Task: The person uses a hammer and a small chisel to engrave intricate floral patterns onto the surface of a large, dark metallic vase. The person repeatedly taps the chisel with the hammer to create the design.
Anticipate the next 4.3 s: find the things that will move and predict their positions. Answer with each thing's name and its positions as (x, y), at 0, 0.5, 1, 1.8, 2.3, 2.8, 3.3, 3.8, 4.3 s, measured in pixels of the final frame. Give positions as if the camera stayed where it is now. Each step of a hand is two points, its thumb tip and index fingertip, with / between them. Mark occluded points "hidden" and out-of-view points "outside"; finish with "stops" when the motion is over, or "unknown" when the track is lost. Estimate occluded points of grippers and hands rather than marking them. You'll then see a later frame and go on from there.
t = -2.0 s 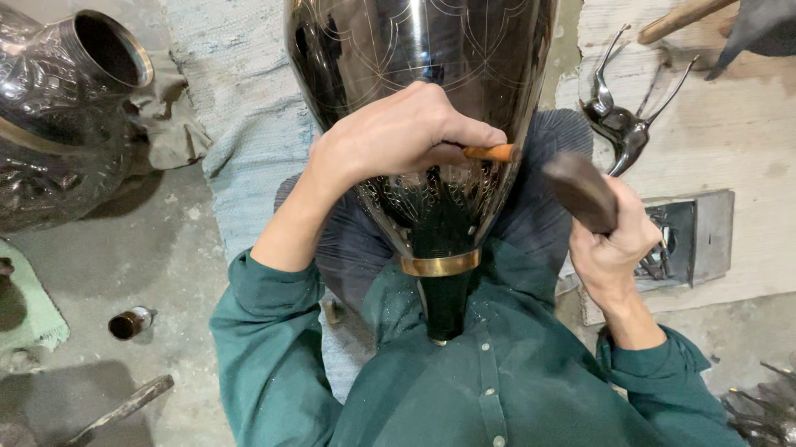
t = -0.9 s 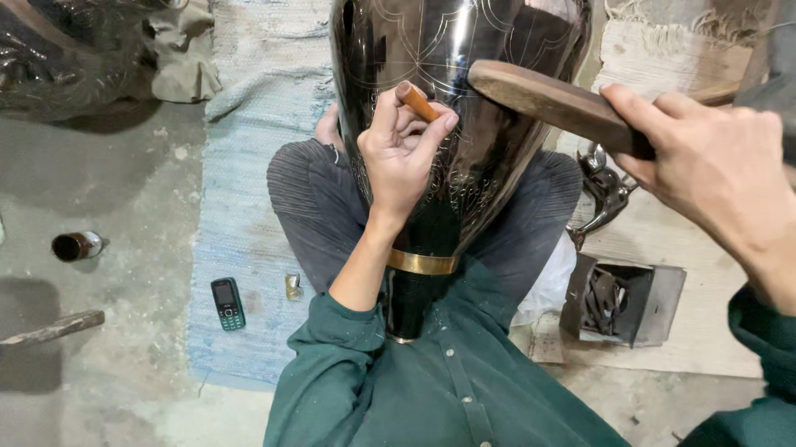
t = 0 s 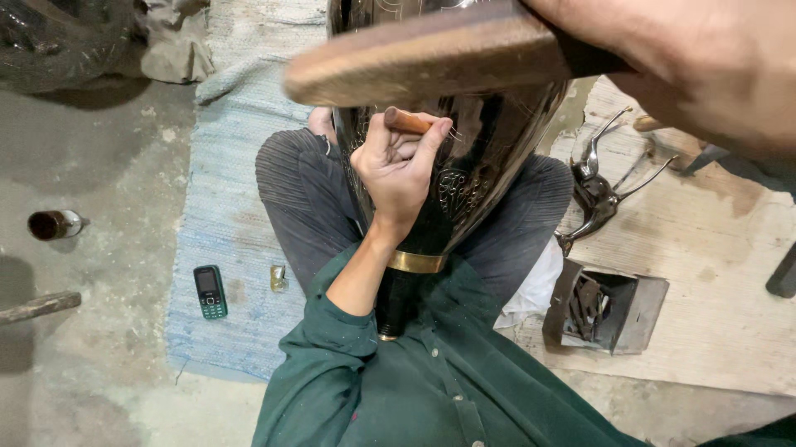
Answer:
small orange-handled chisel: (412, 123) (432, 115) (454, 107) (473, 102) (451, 94) (472, 96) (456, 107) (434, 124) hidden
flat wooden mallet stick: (466, 56) (493, 76) (579, 63) (679, 50) (593, 88) (678, 39) (576, 75) (538, 82) (487, 143)
left hand: (440, 122)/(421, 112) (446, 123)/(429, 112) (469, 119)/(460, 87) (481, 125)/(473, 102) (466, 119)/(461, 66) (474, 126)/(476, 86) (468, 123)/(462, 78) (453, 128)/(438, 108) (442, 162)/(429, 152)
right hand: (577, 44)/(532, 16) (592, 54)/(541, 7) (674, 66)/(632, 11) (698, 121)/(687, 40) (665, 122)/(650, 63) (681, 111)/(665, 39) (654, 78)/(640, 16) (658, 80)/(585, 32) (584, 120)/(527, 78)

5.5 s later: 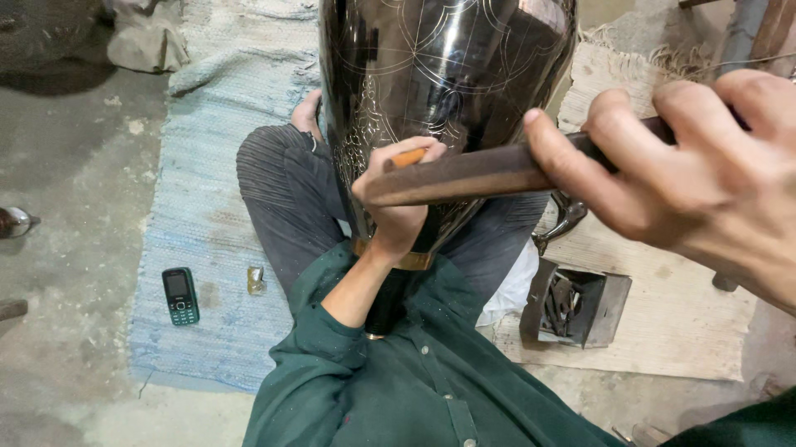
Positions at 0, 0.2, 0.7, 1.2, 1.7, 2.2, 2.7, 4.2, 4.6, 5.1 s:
small orange-handled chisel: (408, 158) (391, 114) (480, 99) (491, 105) (457, 101) (456, 106) (447, 113) (470, 118) (499, 132) (502, 138)
flat wooden mallet stick: (529, 164) (590, 110) (589, 144) (595, 127) (597, 59) (566, 61) (569, 78) (583, 113) (581, 158) (621, 165)
left hand: (435, 152)/(419, 137) (424, 127)/(412, 102) (475, 124)/(503, 74) (477, 129)/(506, 80) (465, 124)/(461, 74) (462, 127)/(456, 86) (456, 129)/(450, 92) (476, 131)/(477, 95) (490, 151)/(524, 106) (487, 156)/(521, 119)
right hand: (611, 145)/(551, 111) (642, 147)/(661, 91) (597, 190)/(622, 145) (623, 171)/(641, 124) (637, 112)/(636, 41) (633, 113)/(615, 51) (658, 129)/(632, 64) (651, 143)/(652, 82) (618, 193)/(640, 153) (604, 196)/(634, 166)

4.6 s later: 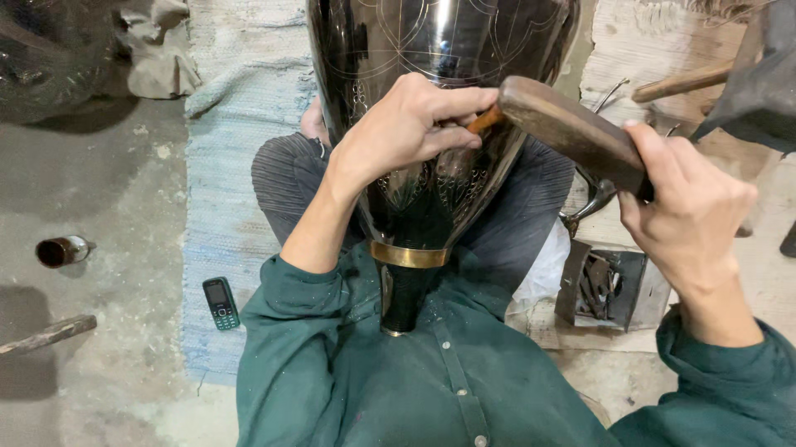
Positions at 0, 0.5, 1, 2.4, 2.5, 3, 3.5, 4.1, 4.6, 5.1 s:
small orange-handled chisel: (484, 120) (489, 126) (493, 126) (320, 162) (325, 146) (456, 41) (470, 40) (518, 73) (527, 106) (530, 104)
flat wooden mallet stick: (581, 137) (628, 139) (669, 121) (532, 232) (547, 220) (570, 187) (588, 96) (658, 110) (575, 172) (640, 171)
left hand: (479, 141)/(506, 90) (476, 147)/(505, 104) (474, 145)/(511, 106) (336, 168)/(332, 161) (340, 155)/(336, 144) (468, 73)/(471, 10) (480, 74)/(481, 1) (500, 105)/(540, 48) (502, 123)/(553, 85) (506, 125)/(554, 93)
right hand: (628, 170)/(645, 125) (613, 174)/(641, 139) (610, 175)/(640, 141) (508, 236)/(522, 220) (519, 228)/(537, 215) (522, 223)/(533, 221) (631, 144)/(646, 118) (632, 176)/(660, 149) (575, 217)/(601, 195) (593, 201)/(617, 191)

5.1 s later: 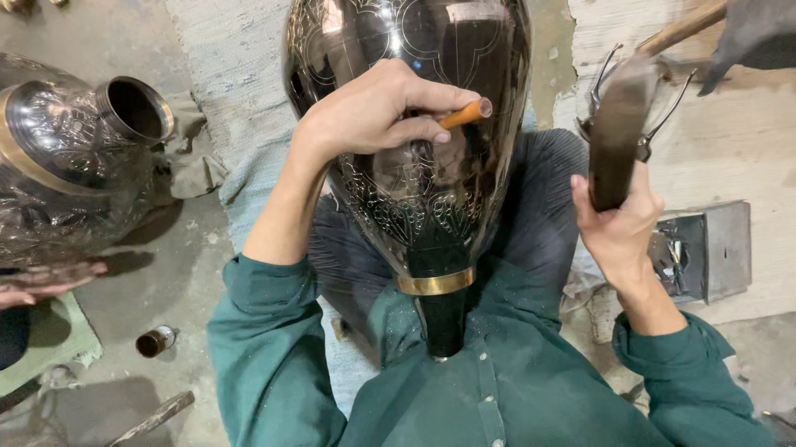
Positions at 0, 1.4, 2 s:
small orange-handled chisel: (461, 115) (367, 89) (394, 78)
flat wooden mallet stick: (618, 137) (502, 27) (564, 5)
left hand: (447, 140)/(478, 100) (398, 100)/(363, 60) (412, 100)/(392, 47)
right hand: (582, 179)/(600, 163) (608, 42)/(577, 9) (602, 37)/outside

